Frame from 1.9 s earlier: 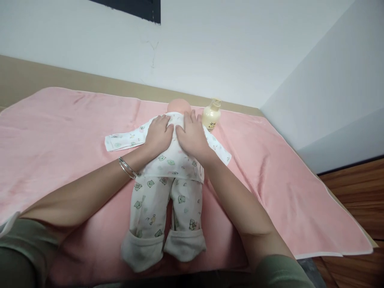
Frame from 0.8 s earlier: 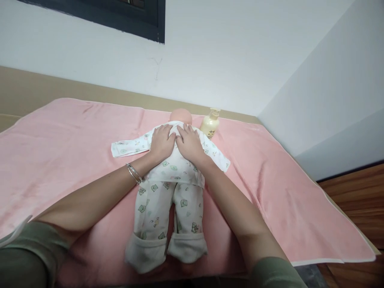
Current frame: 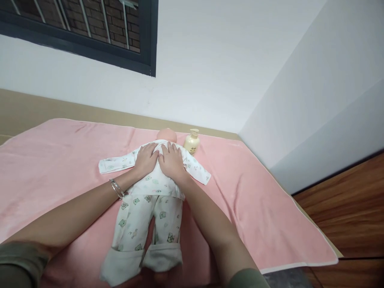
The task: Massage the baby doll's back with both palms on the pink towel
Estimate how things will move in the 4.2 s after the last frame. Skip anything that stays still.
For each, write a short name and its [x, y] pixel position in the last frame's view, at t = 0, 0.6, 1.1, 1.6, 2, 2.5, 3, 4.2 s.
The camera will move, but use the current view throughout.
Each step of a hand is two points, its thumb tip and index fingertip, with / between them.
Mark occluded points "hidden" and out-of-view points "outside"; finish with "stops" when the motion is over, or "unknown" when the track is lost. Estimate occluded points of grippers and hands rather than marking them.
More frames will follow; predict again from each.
left hand: [157, 149]/[160, 144] [157, 151]/[159, 146] [158, 151]/[161, 146] [159, 151]/[161, 146] [158, 151]/[160, 145] [164, 120]/[176, 125] [175, 123]/[188, 127] [160, 133]/[177, 127]
right hand: [160, 153]/[162, 144] [161, 155]/[162, 145] [163, 156]/[163, 147] [164, 156]/[164, 147] [162, 155]/[163, 146] [194, 129]/[192, 121] [187, 129]/[188, 130] [151, 138]/[153, 118]

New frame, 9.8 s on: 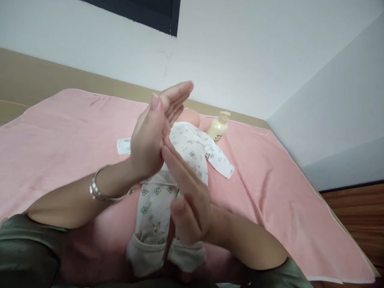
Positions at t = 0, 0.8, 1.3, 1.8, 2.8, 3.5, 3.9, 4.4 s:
baby doll in white patterned pajamas: [183, 164] [175, 171] [175, 171] [176, 171] [178, 173] [177, 171] stops
left hand: [158, 94]/[197, 82] [178, 135]/[180, 127] [179, 135]/[181, 128] [179, 135]/[182, 128] [183, 141]/[183, 131] [182, 138]/[184, 136] [183, 142]/[183, 138] [179, 133]/[178, 137]
right hand: [147, 203]/[154, 141] [185, 143]/[187, 131] [182, 145]/[183, 132] [189, 140]/[191, 129] [188, 135]/[191, 126] [186, 139]/[189, 131] [191, 133]/[188, 129] [188, 139]/[187, 138]

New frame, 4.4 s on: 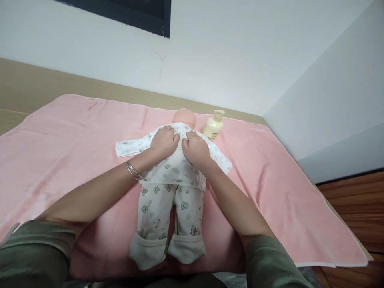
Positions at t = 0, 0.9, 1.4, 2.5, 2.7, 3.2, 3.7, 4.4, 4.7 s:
left hand: [176, 134]/[175, 137] [179, 137]/[179, 135] [179, 136]/[178, 135] [176, 133]/[177, 136] [178, 140]/[180, 141] [178, 134]/[177, 136] [178, 137]/[179, 135] [177, 136]/[177, 128] [178, 136]/[176, 128]
right hand: [184, 138]/[183, 138] [184, 134]/[187, 133] [184, 135]/[188, 131] [181, 144]/[180, 139] [184, 134]/[188, 129] [184, 136]/[185, 136] [185, 141]/[185, 141] [184, 138]/[185, 131] [183, 139]/[185, 135]

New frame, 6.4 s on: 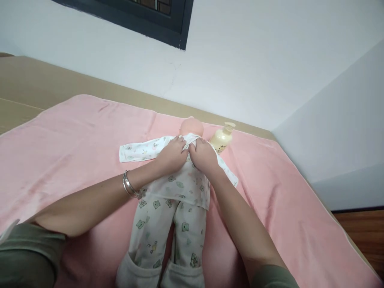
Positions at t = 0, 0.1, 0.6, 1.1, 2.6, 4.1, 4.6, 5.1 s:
left hand: [186, 147]/[189, 149] [185, 145]/[187, 146] [184, 145]/[184, 151] [184, 142]/[183, 135] [182, 141]/[184, 137] unknown
right hand: [193, 143]/[194, 143] [192, 143]/[193, 145] [191, 143]/[194, 141] [190, 146]/[189, 147] [194, 144]/[193, 130] [185, 150]/[183, 138] [193, 146]/[180, 124] [221, 120]/[224, 110]

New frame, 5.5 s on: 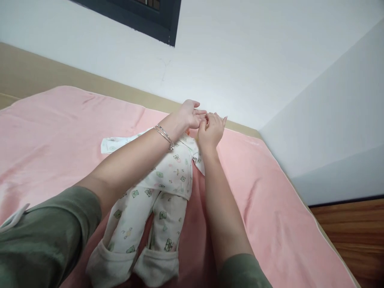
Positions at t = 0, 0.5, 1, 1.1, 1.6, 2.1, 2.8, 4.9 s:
left hand: [201, 105]/[209, 110] [194, 108]/[198, 114] [184, 111]/[190, 114] [183, 110]/[189, 112] [176, 107]/[185, 109] [169, 102]/[180, 103] [167, 103]/[178, 107] unknown
right hand: [205, 121]/[203, 114] [202, 125]/[204, 116] [201, 127]/[206, 114] [201, 127]/[207, 114] [202, 128]/[208, 114] [200, 133]/[208, 118] [205, 132]/[201, 123] unknown

